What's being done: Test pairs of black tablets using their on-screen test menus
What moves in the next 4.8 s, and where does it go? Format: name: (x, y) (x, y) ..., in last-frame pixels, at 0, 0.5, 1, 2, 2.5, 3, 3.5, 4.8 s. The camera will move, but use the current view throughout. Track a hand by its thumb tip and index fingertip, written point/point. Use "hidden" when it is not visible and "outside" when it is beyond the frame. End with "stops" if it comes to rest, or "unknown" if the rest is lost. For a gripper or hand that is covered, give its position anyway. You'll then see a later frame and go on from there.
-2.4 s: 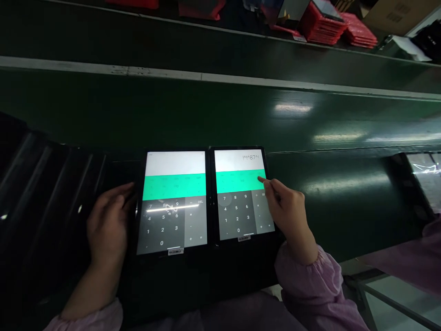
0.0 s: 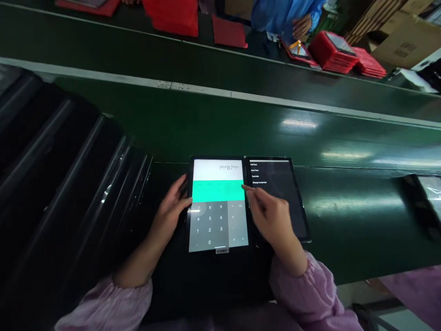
black tablet with barcode sticker: (218, 204) (221, 206) (221, 205) (220, 202) (221, 202) (221, 201) (221, 202) (365, 203)
left hand: (193, 193)/(188, 174) (194, 173)/(193, 161) (202, 172)/(194, 153) (194, 172)/(193, 155) (202, 176)/(192, 155) (194, 167)/(193, 153) (195, 166)/(193, 154) (348, 195)/(299, 174)
right hand: (248, 190)/(238, 190) (280, 177)/(268, 184) (298, 176)/(282, 185) (264, 196)/(251, 193) (291, 180)/(281, 183) (272, 177)/(267, 170) (288, 184)/(274, 184) unknown

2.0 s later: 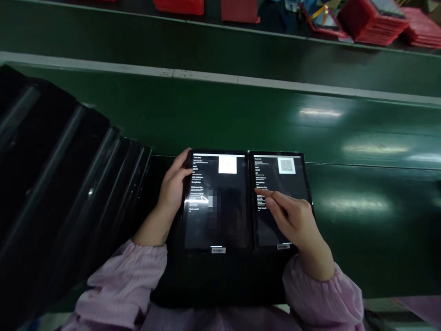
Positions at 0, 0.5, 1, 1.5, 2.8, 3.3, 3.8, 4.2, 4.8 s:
black tablet with barcode sticker: (217, 200) (217, 200) (218, 199) (218, 200) (402, 215) hidden hidden hidden hidden
left hand: (191, 167)/(192, 148) (201, 171)/(193, 148) (192, 161)/(193, 147) (193, 160)/(193, 147) (373, 203)/(312, 172) unknown
right hand: (264, 196)/(252, 192) (299, 179)/(287, 183) (278, 175)/(273, 167) (295, 184)/(279, 183) unknown

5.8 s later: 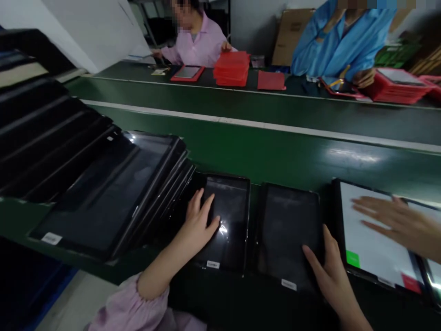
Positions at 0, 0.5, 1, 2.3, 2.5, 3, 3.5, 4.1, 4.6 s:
black tablet with barcode sticker: (222, 222) (213, 219) (212, 210) (214, 196) stops
black tablet with barcode sticker: hidden (271, 227) (261, 218) (256, 204) stops
left hand: (215, 211)/(213, 193) (241, 185)/(240, 173) (237, 181)/(239, 175) (202, 188)/(198, 171) (201, 178)/(198, 167) (197, 175)/(197, 168) (199, 208)/(198, 175) (203, 200)/(192, 173) (194, 223)/(198, 181)

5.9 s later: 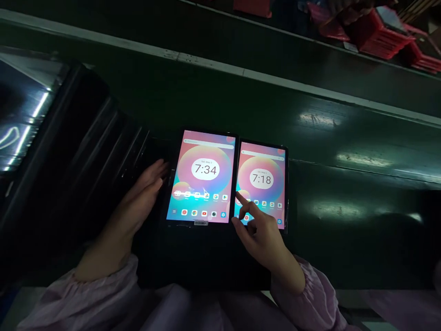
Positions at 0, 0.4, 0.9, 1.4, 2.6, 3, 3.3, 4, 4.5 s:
left hand: (167, 177)/(164, 160) (167, 201)/(162, 162) (171, 202)/(158, 157) (173, 204)/(163, 160) (165, 168)/(166, 162) (166, 155)/(169, 149) (167, 154)/(170, 150) (166, 156)/(169, 151) (170, 151)/(172, 142)
right hand: (232, 217)/(230, 212) (239, 218)/(234, 222) (250, 222)/(246, 238) (246, 221)/(242, 233) (286, 176)/(284, 197) (284, 182)/(284, 204) (263, 191)/(255, 204) (287, 179)/(282, 199) (283, 177)/(277, 195)

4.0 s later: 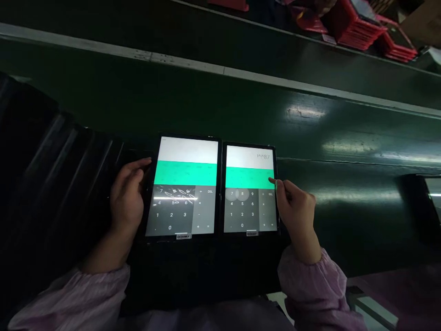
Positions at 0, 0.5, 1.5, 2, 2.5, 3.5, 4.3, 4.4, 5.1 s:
left hand: (144, 168)/(148, 162) (148, 162)/(151, 152) (159, 177)/(151, 147) (164, 187)/(152, 147) (146, 166)/(148, 148) (163, 158)/(162, 136) (157, 152)/(160, 137) (157, 153)/(161, 136) (158, 158)/(160, 136)
right hand: (275, 180)/(272, 201) (270, 179)/(266, 197) (204, 178)/(205, 193) (206, 177)/(206, 192) (205, 179)/(200, 179) (260, 152)/(259, 174) (228, 169)/(227, 181) (229, 169)/(229, 181) (246, 156)/(252, 177)

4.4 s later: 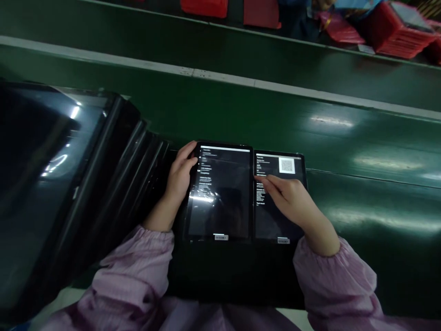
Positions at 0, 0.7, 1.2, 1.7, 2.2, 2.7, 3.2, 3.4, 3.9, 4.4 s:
left hand: (194, 157)/(197, 143) (193, 162)/(197, 143) (202, 163)/(197, 142) (195, 161)/(197, 143) (197, 162)/(199, 142) (198, 160)/(198, 142) (198, 160)/(198, 143) (197, 159)/(197, 143) (196, 158)/(197, 142) (192, 153)/(197, 142)
right hand: (260, 178)/(256, 189) (280, 167)/(282, 188) (279, 166)/(284, 186) (278, 164)/(275, 180) (284, 163)/(279, 179) (289, 163)/(282, 179) (259, 194)/(251, 201) (220, 250)/(221, 251) (226, 222)/(221, 216) (196, 219)/(200, 212)

